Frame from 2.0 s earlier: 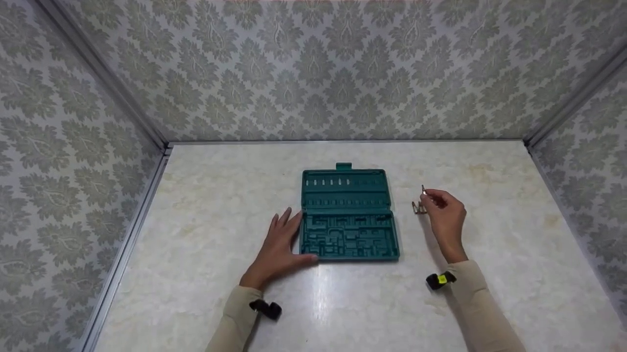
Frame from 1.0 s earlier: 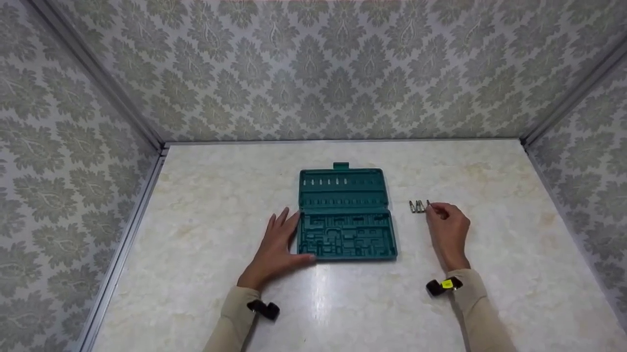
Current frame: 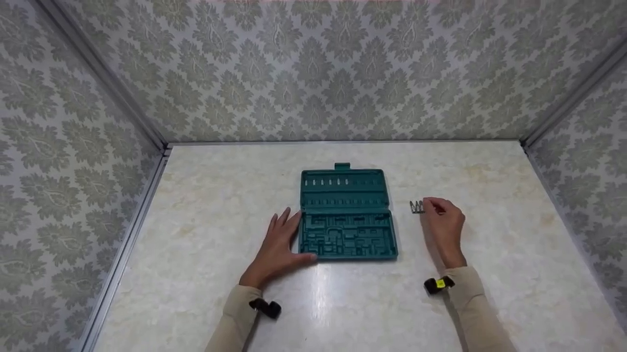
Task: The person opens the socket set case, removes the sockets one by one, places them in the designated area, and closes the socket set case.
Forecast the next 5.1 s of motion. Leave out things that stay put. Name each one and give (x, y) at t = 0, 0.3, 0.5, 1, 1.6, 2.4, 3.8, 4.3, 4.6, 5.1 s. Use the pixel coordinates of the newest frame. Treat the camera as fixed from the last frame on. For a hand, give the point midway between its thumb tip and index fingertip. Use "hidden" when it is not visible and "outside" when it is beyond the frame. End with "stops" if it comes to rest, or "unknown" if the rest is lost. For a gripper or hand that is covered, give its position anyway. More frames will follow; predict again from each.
small metal bit socket: (347, 182) (347, 182) (347, 182) (347, 182) (347, 182) (347, 181) (378, 168) (411, 181) (431, 189) (436, 202)
right hand: (417, 197) (388, 195) (374, 191) (354, 183) (343, 179) (341, 179) (370, 168) (403, 181) (424, 189) (430, 201)

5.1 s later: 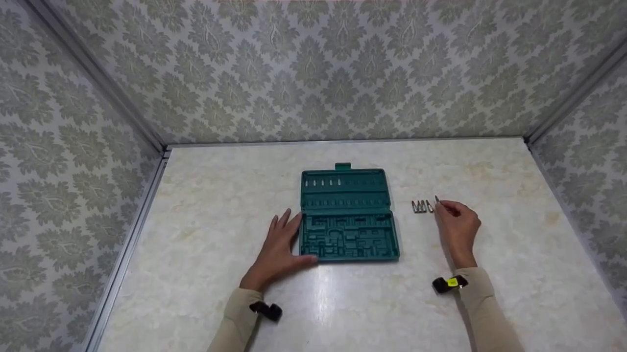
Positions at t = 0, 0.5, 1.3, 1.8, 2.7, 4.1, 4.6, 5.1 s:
right hand: (432, 200) (428, 203) (428, 199) (393, 193) (343, 183) (333, 178) stops

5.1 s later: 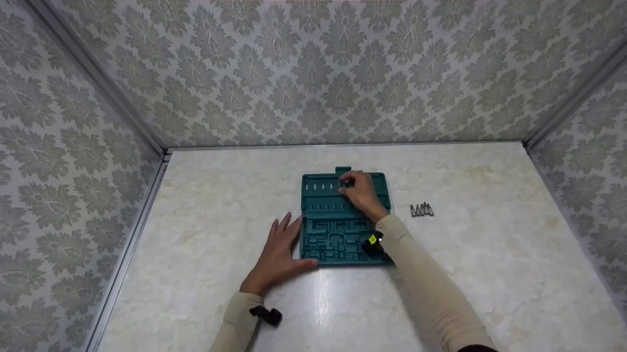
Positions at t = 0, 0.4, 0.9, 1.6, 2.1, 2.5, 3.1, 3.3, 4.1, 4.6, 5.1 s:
small metal bit socket: (342, 183) (343, 176) (383, 172) (430, 192) (440, 205) (437, 207) stops
right hand: (334, 183) (338, 176) (374, 170) (422, 191) (433, 206) (431, 206) (429, 205) (429, 206) (408, 201) (369, 190) (336, 185)

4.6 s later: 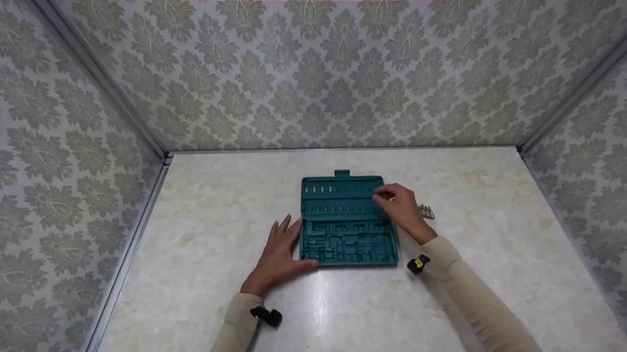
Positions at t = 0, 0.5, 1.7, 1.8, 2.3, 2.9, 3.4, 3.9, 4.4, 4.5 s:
small metal bit socket: (330, 189) (330, 189) (331, 189) (330, 188) (331, 187) (365, 183) (409, 192) (437, 207) (442, 213) (441, 213)
right hand: (368, 193) (336, 187) (324, 185) (324, 185) (325, 183) (359, 181) (402, 190) (429, 203) (434, 211) (434, 212)

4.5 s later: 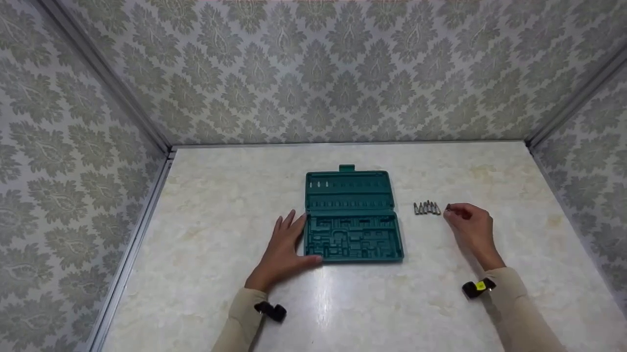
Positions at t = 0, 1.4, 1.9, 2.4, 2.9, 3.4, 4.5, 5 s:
small metal bit socket: (327, 184) (327, 184) (327, 184) (327, 184) (327, 184) (328, 184) (329, 174) (351, 171)
right hand: (440, 207) (414, 195) (377, 189) (347, 183) (331, 180) (322, 179) (324, 174) (345, 171)

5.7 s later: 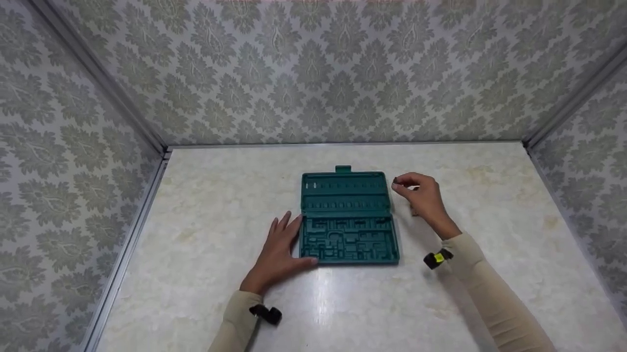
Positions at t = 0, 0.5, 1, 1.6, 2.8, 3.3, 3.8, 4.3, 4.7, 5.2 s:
small metal bit socket: (395, 183) (429, 191) (445, 206) stops
right hand: (387, 182) (420, 190) (437, 204) (437, 209) (431, 202) (398, 199) (365, 192) (340, 186) (325, 184) (313, 182)

